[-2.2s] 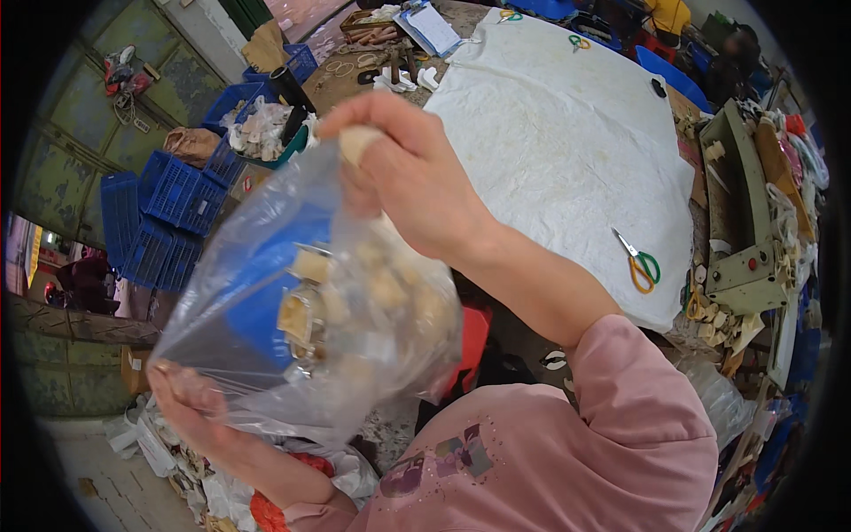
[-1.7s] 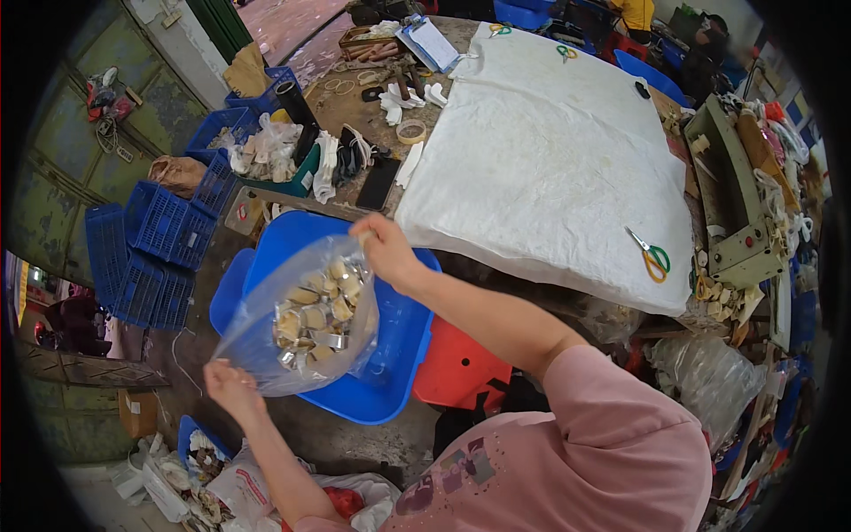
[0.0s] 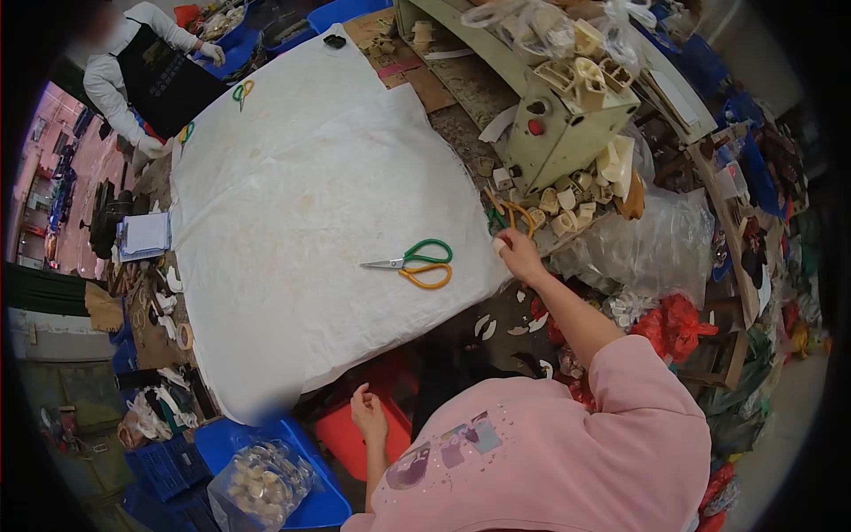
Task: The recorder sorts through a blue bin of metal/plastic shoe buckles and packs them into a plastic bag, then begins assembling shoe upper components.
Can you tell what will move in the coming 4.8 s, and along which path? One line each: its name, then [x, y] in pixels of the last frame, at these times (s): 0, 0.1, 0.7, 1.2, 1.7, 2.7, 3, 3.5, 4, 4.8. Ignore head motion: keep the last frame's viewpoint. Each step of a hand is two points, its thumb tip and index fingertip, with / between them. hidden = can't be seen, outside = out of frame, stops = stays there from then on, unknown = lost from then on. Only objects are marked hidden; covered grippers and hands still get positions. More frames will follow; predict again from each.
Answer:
curved white strip: [497, 125] [497, 125] [497, 125] [517, 116] [482, 140] [412, 194] [414, 184] stops
curved white strip with silver face: hidden hidden hidden hidden hidden [436, 92] [368, 178] [343, 226] stops
left hand: [374, 397]/[366, 384] [360, 392]/[354, 380] [297, 356]/[295, 348] [319, 299]/[320, 293] [368, 220]/[373, 215] [414, 210]/[410, 218] [355, 167]/[374, 163] [329, 215]/[343, 216] stops
right hand: [498, 246]/[499, 240] [484, 201]/[486, 192] [495, 153]/[496, 140] [490, 138]/[487, 132] [504, 123]/[507, 113] [459, 99]/[459, 93] [402, 193]/[384, 186] [423, 46]/[439, 27] [434, 39]/[439, 27] [436, 40]/[446, 31]

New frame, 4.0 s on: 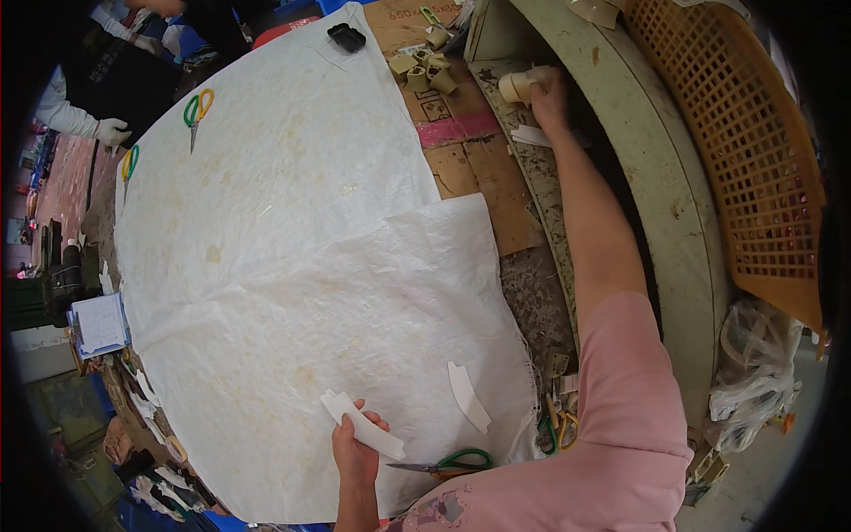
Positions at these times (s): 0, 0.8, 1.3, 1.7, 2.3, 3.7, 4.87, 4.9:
curved white strip with silver face: [364, 426] [362, 425] [343, 372] [351, 405] [376, 366] [354, 480] [322, 505] [323, 505]
curved white strip: hidden hidden hidden hidden [344, 325] [325, 463] [324, 488] [325, 488]
cream plastic heel block: hidden hidden [380, 323] [399, 336] [403, 360] [374, 459] [357, 502] [357, 502]
cream plastic heel block: [521, 86] [521, 87] [352, 356] [348, 377] [406, 299] [398, 354] stops
left hand: [343, 414]/[359, 402] [343, 412]/[360, 402] [360, 360]/[342, 329] [342, 388]/[335, 352] [367, 350]/[370, 321] [334, 481]/[338, 461] [332, 509]/[343, 508] [334, 509]/[344, 509]
right hand: [523, 84]/[533, 63] [529, 92]/[546, 78] [392, 332]/[387, 303] [416, 349]/[403, 325] [408, 317]/[399, 273] [395, 458]/[362, 449] [345, 516]/[330, 512] [346, 518]/[332, 512]

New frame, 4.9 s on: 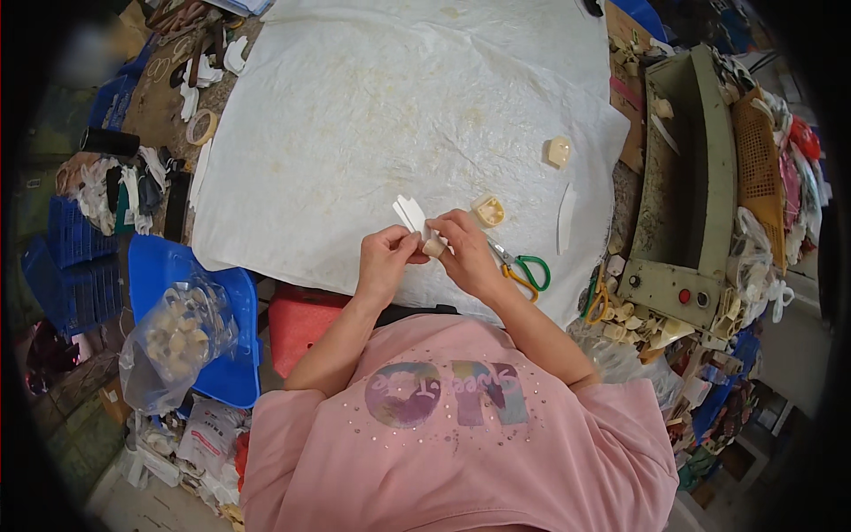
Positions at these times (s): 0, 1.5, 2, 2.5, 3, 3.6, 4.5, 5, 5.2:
curved white strip with silver face: [414, 218] [461, 218] [460, 207] [471, 200] [407, 235] [369, 270] [417, 272] [453, 279] [460, 278]
curved white strip: [404, 217] [489, 186] [439, 273] stops
cream plastic heel block: [557, 152] [557, 152] [561, 154] [570, 193] [466, 299] [430, 323] [476, 306] [475, 293] [480, 291]
left hand: [416, 233]/[424, 240] [445, 198]/[465, 200] [437, 191]/[453, 187] [458, 193]/[474, 181] [396, 239]/[431, 215] [370, 276]/[423, 245] [400, 277]/[431, 247] [425, 268]/[453, 254] [436, 268]/[459, 255]
right hand: [430, 244]/[428, 224] [505, 219]/[496, 190] [562, 157]/[555, 139] [580, 204]/[582, 190] [469, 292]/[493, 274] [450, 300]/[454, 313] [492, 299]/[491, 295] [488, 307]/[473, 299] [487, 305]/[480, 299]

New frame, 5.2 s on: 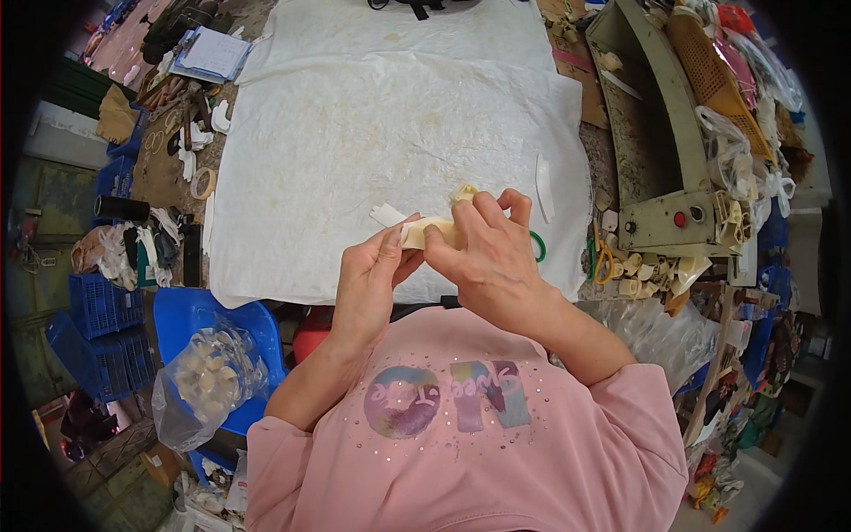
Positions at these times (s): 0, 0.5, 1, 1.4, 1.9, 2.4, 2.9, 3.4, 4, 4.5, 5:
curved white strip with silver face: [422, 234] [420, 233] [409, 256] [417, 247] [416, 260] [407, 248] [394, 187] [434, 230] [437, 234] [452, 251] [442, 237]
cream plastic heel block: [436, 235] [434, 232] [414, 257] [423, 246] [420, 257] [406, 246] [356, 216] [427, 247] [437, 239] [454, 254] [438, 244]
left hand: [395, 226]/[421, 220] [374, 239]/[399, 202] [409, 247]/[443, 232] [402, 262]/[404, 248] [411, 243]/[398, 256] [418, 260]/[407, 252] [379, 241]/[367, 243] [421, 278]/[422, 274] [428, 269]/[430, 265] [443, 270]/[439, 272] [434, 259]/[425, 256]
right hand: [455, 254]/[443, 246] [460, 244]/[433, 238] [451, 264]/[418, 257] [456, 249]/[427, 235] [460, 262]/[421, 247] [441, 251]/[410, 248] [451, 278]/[459, 234] [479, 239]/[456, 233] [474, 240]/[449, 239] [462, 260]/[442, 207] [482, 217]/[463, 168]

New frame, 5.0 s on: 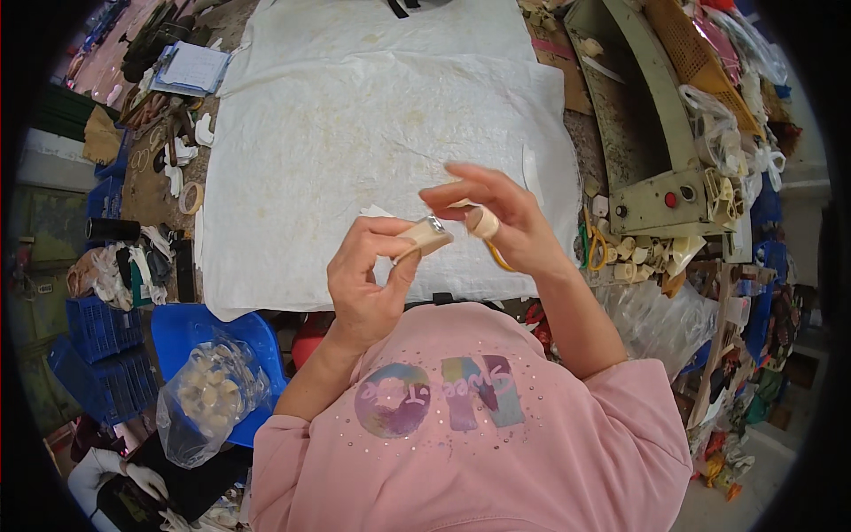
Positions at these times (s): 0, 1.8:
curved white strip with silver face: [429, 233] [435, 277]
cream plastic heel block: [423, 239] [440, 247]
left hand: [423, 256]/[414, 253] [412, 242]/[434, 190]
right hand: [468, 209]/[446, 162] [455, 273]/[454, 173]

